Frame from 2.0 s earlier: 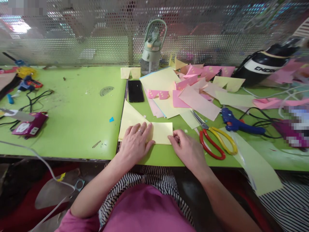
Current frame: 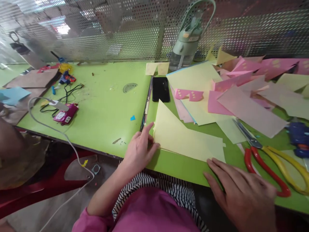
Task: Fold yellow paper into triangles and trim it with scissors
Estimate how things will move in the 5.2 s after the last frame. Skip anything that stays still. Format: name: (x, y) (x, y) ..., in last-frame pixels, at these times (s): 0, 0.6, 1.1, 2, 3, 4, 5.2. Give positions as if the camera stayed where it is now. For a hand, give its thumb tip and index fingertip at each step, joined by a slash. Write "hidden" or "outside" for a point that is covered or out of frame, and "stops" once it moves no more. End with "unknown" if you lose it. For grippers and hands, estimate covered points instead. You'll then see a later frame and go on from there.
folded yellow paper sheet: (182, 137) (182, 138) (182, 138) (180, 141) (181, 136) (224, 162) (212, 176)
left hand: (156, 141)/(154, 123) (150, 141)/(158, 129) (165, 154)/(180, 151) (165, 188)/(171, 158) (178, 154)/(180, 139) (197, 123)/(194, 121) (199, 127)/(193, 113)
right hand: (207, 171)/(207, 159) (206, 168)/(207, 160) (205, 168)/(207, 161) (200, 183)/(205, 169) (218, 157)/(212, 154) unknown

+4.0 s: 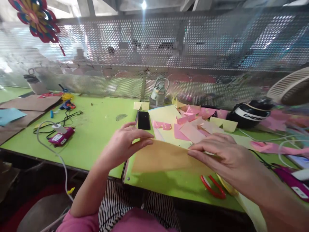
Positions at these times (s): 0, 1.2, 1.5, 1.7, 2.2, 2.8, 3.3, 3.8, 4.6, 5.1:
folded yellow paper sheet: (164, 158) (165, 171) (169, 181) (168, 176) (169, 173) (166, 178) (166, 179) (168, 182) (175, 172) (172, 166)
left hand: (152, 140)/(153, 139) (155, 142)/(154, 136) (173, 163)/(170, 166) (166, 159)/(166, 163) (164, 157)/(163, 161) (163, 161)/(161, 166) (169, 164)/(167, 167) (169, 164)/(167, 168) (154, 159)/(154, 163) (144, 147)/(145, 149)
right hand: (193, 149)/(191, 154) (185, 161)/(186, 166) (176, 165)/(179, 171) (184, 168)/(182, 158) (192, 160)/(196, 165) (202, 158)/(199, 159) (193, 160)/(194, 163) (192, 158)/(195, 166) (209, 162)/(212, 165) (214, 163)/(215, 164)

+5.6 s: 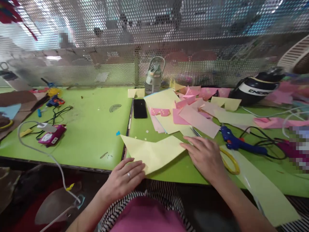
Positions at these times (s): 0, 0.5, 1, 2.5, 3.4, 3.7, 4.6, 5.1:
left hand: (141, 178)/(146, 175) (151, 186)/(153, 170) (144, 184)/(148, 172) (149, 188)/(148, 171) (145, 190)/(146, 174) (136, 165)/(136, 150) (142, 178)/(148, 172) (145, 181)/(154, 176)
right hand: (190, 145)/(182, 143) (156, 193)/(154, 165) (170, 181)/(177, 151) (170, 173)/(177, 146) (173, 173)/(176, 147) (174, 147)/(176, 133) (174, 152)/(173, 155) (161, 149)/(155, 140)

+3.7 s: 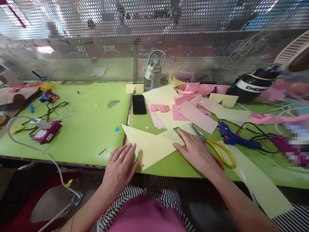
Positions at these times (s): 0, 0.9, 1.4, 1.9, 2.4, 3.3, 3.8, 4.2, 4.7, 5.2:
folded yellow paper sheet: (150, 145) (150, 145) (148, 150) (150, 147) (148, 147) (148, 153) (146, 150) (148, 147) (146, 143) (149, 150)
red and yellow scissors: (215, 148) (215, 148) (215, 148) (215, 148) (212, 151) (216, 145) (204, 149) stops
slim metal craft knife: hidden hidden hidden hidden hidden hidden hidden hidden (190, 171) (172, 187)
left hand: (136, 161)/(136, 145) (142, 174)/(148, 167) (146, 176)/(154, 172) (151, 170)/(158, 167) (145, 168)/(152, 164) (137, 179)/(147, 177) (141, 174)/(149, 171) (145, 171)/(151, 168) (136, 160)/(149, 153) (147, 172)/(150, 161)
right hand: (174, 142)/(176, 129) (174, 147)/(172, 150) (161, 144)/(155, 135) (237, 146)/(233, 149) (218, 151)/(212, 148) (224, 143)/(224, 142) (213, 127)/(210, 125) (202, 113)/(203, 108) (192, 172)/(189, 181) (174, 192)/(167, 200)

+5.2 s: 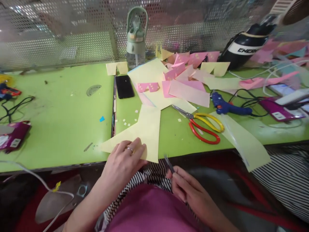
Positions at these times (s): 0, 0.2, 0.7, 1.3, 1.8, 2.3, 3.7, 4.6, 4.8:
folded yellow paper sheet: (142, 134) (147, 137) (149, 136) (148, 136) (149, 136) (148, 147) (149, 138) stops
slim metal craft knife: (170, 167) (173, 171) (174, 174) (175, 174) (177, 175) (181, 169) (185, 167) stops
left hand: (143, 157)/(145, 146) (154, 161)/(150, 148) (153, 161)/(152, 146) (153, 160)/(151, 146) (153, 157)/(154, 154) (132, 160)/(137, 155) (167, 161)/(168, 156) (165, 168)/(165, 154) (149, 167)/(160, 153)
right hand: (173, 171)/(167, 180) (176, 177)/(171, 183) (179, 178)/(173, 177) (179, 179)/(172, 181) (179, 179)/(173, 182) (183, 175)/(176, 176) (188, 173)/(181, 174) (189, 175)/(181, 177) (188, 175)/(180, 177)

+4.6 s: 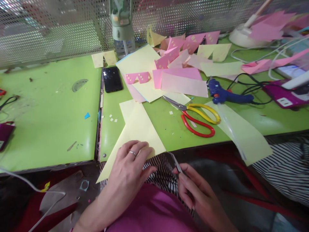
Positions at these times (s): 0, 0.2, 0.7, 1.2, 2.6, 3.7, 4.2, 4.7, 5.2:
folded yellow paper sheet: (137, 131) (138, 132) (139, 132) (139, 132) (135, 132) (135, 134) (135, 142) (139, 137) (132, 123)
slim metal craft knife: (177, 165) (176, 164) (174, 164) (172, 161) (165, 154) (165, 147) (160, 155) (159, 153) (156, 123)
left hand: (153, 164)/(153, 150) (134, 163)/(146, 148) (140, 156)/(144, 147) (139, 155)/(144, 147) (153, 158)/(155, 141) (147, 159)/(157, 142) (150, 180)/(153, 155) (150, 149)/(145, 127) (134, 122)/(126, 103)
right hand: (178, 171)/(172, 172) (177, 171)/(171, 172) (176, 169)/(170, 171) (174, 167)/(169, 169) (166, 161)/(164, 173) (171, 154)/(170, 168) (165, 163)/(169, 181) (165, 161)/(168, 176) (163, 128)/(164, 139)

